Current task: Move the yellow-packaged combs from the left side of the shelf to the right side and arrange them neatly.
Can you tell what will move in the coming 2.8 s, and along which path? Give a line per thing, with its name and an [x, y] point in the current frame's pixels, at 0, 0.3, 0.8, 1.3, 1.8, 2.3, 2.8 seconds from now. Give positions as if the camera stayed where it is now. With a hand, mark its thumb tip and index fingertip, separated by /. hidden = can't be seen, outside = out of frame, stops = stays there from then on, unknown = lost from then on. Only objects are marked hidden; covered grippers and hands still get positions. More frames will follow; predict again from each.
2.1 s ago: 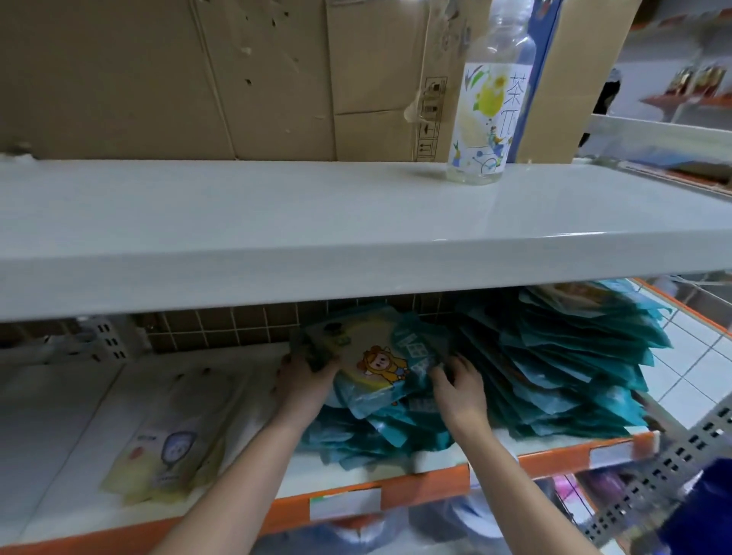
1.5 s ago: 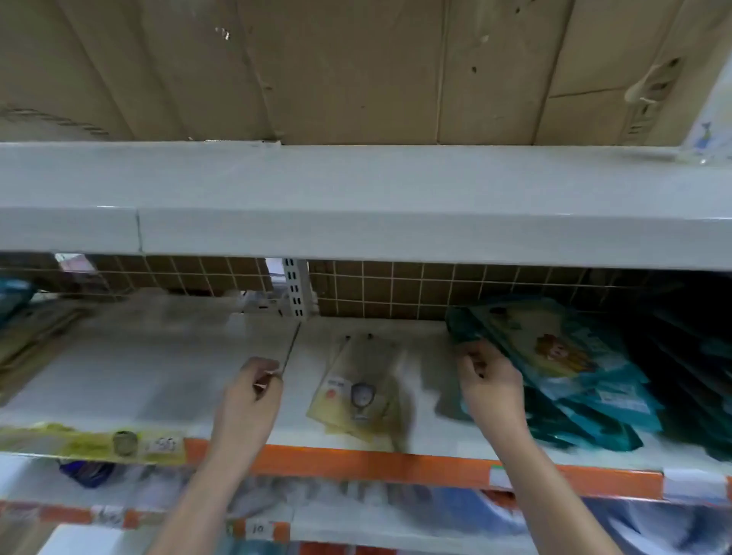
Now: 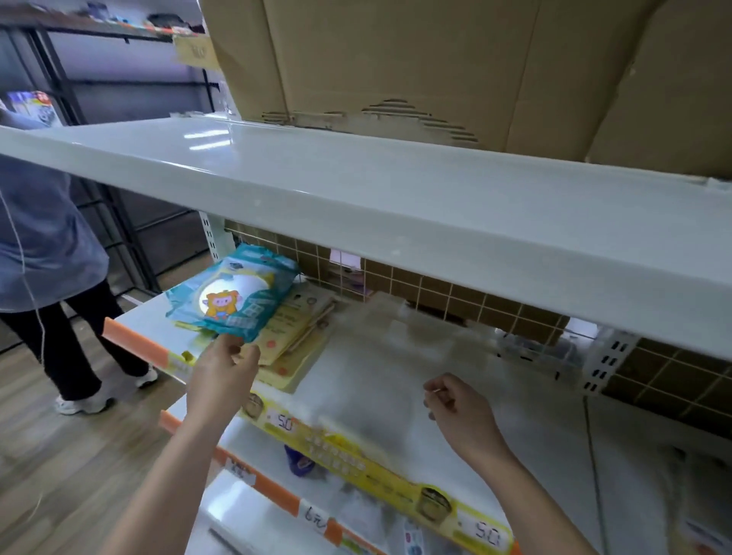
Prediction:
teal cartoon packet with yellow-rimmed mirror: [232, 294] [219, 288] [223, 284] [141, 266] [86, 280] [105, 276] [126, 288]
teal cartoon packet with purple-rimmed mirror: hidden hidden hidden [227, 268] [215, 271] [219, 294] [253, 317]
left hand: [252, 343]/[244, 339] [220, 310]/[190, 306] [222, 292]/[190, 302] [129, 264]/[121, 261] [78, 276]/[82, 270] [104, 276]/[99, 268] [123, 281]/[127, 275]
right hand: [429, 394]/[424, 395] [333, 368]/[324, 365] [279, 346]/[277, 347] [267, 322]/[266, 325] [232, 303]/[256, 308] [270, 324]/[273, 326] [275, 334]/[324, 331]

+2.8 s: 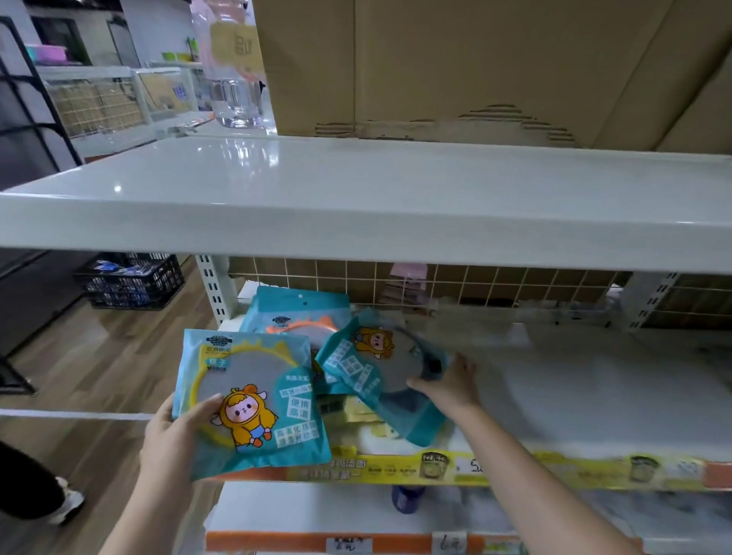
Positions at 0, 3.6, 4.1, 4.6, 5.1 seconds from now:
teal cartoon packet with yellow-rimmed mirror: [252, 400] hidden hidden outside outside
teal cartoon packet with purple-rimmed mirror: [387, 372] outside outside outside hidden
right hand: [408, 381]/[446, 358] outside outside outside outside

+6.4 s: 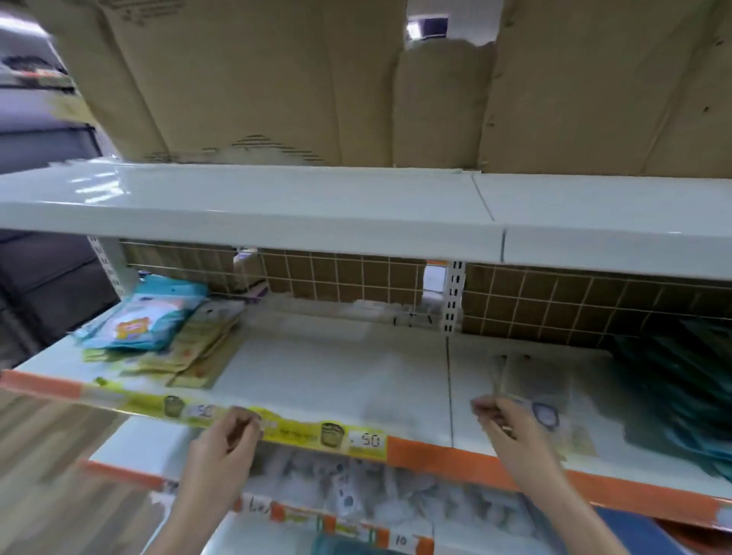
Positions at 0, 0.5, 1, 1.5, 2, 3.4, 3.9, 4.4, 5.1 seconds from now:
teal cartoon packet with orange-rimmed mirror: [145, 316] [145, 316] [145, 316] [135, 318] [143, 322] [63, 313] [158, 345] [282, 386] [417, 368]
yellow and clear packet with round item: [197, 334] [197, 334] [197, 334] [197, 334] [198, 345] [167, 341] [274, 376] [442, 424] [542, 400]
left hand: [258, 429]/[266, 422] [124, 426]/[132, 424] [71, 389]/[80, 385] [100, 325]/[81, 336] [110, 330]/[97, 344] [38, 319]/[35, 317] unknown
right hand: [483, 420]/[470, 412] [332, 394]/[320, 394] [263, 363]/[250, 362] [183, 349]/[191, 356] [194, 353]/[187, 365] [154, 368]/[156, 362] [273, 401]/[273, 400] [445, 465]/[434, 451] [552, 427]/[567, 438]

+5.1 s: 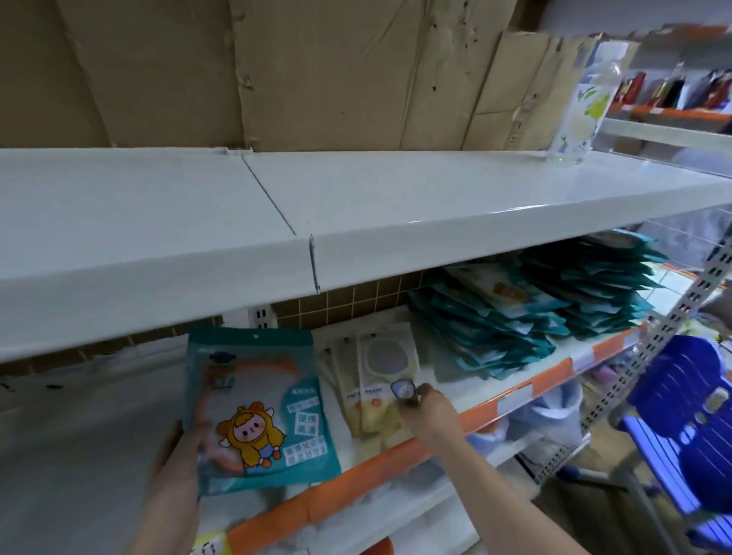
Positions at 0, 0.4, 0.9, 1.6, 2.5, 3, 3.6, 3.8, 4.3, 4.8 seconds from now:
teal cartoon packet with orange-rimmed mirror: [258, 410] [349, 364] [482, 280] [498, 285] stops
left hand: [216, 429]/[220, 433] [319, 381]/[329, 382] [472, 278]/[465, 282] [477, 286]/[480, 294] outside outside outside outside outside outside
right hand: [401, 397]/[412, 400] [424, 397]/[422, 392] [487, 384]/[475, 379] [487, 383]/[471, 381] [277, 487]/[268, 495] [110, 553]/outside outside outside outside outside

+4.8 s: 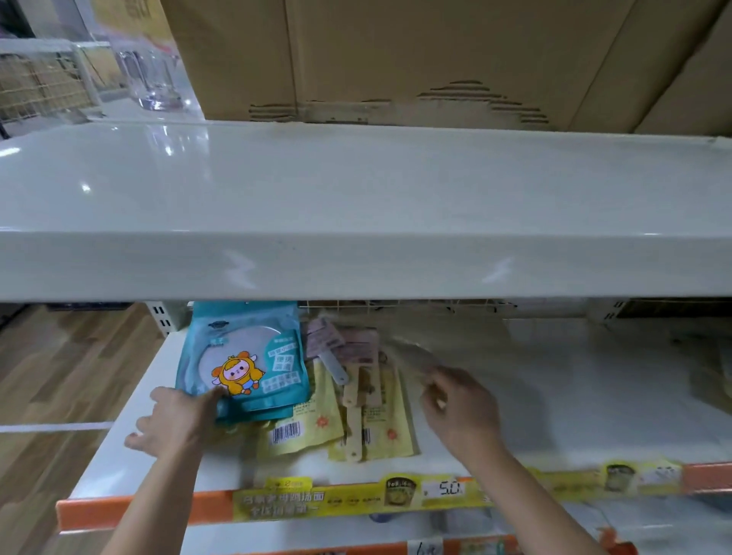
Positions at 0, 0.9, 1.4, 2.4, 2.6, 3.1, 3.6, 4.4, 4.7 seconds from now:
teal cartoon packet with blue-rimmed mirror: [244, 358] [251, 390] [276, 377] [630, 401] [677, 385] outside outside outside outside
yellow and clear packet with round item: [414, 358] [418, 392] [463, 392] outside outside outside outside stops
left hand: [222, 388]/[170, 406] [210, 425]/[198, 436] [255, 412]/[250, 401] [616, 421]/[564, 406] [628, 403]/[636, 396] [727, 362]/outside outside outside outside
right hand: [428, 389]/[424, 386] [416, 432]/[442, 403] [483, 418]/[484, 422] outside outside outside outside outside outside

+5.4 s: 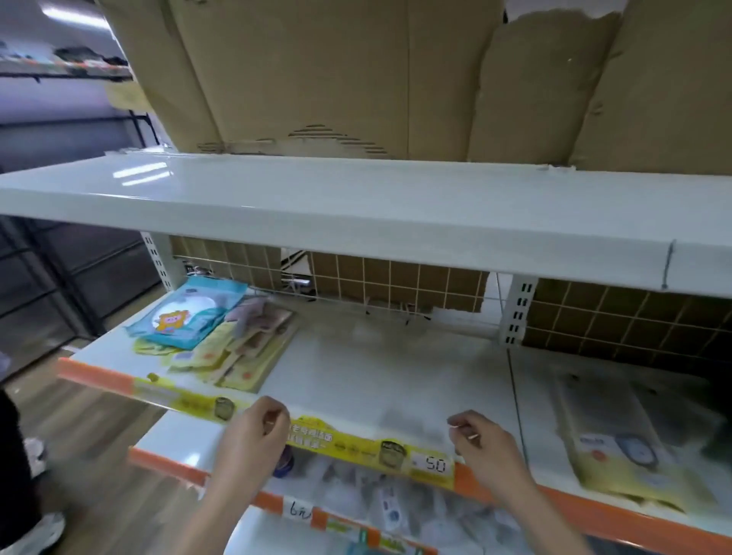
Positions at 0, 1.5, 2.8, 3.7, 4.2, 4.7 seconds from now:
teal cartoon packet with gray-rimmed mirror: [186, 312] [209, 325] [207, 330] [335, 393] [356, 396] [424, 384]
small pale blue comb on pink card: [246, 314] [246, 314] [275, 328] [455, 398] [462, 397] hidden
left hand: [284, 415]/[290, 420] [162, 323]/[130, 327] [144, 318]/[145, 313] [298, 389]/[298, 387] [326, 390]/[324, 384] [398, 364]/[401, 360]
right hand: [452, 434]/[446, 432] [223, 340]/[237, 330] [254, 346]/[259, 355] [472, 435]/[459, 439] [484, 429]/[480, 426] [508, 426]/[497, 413]

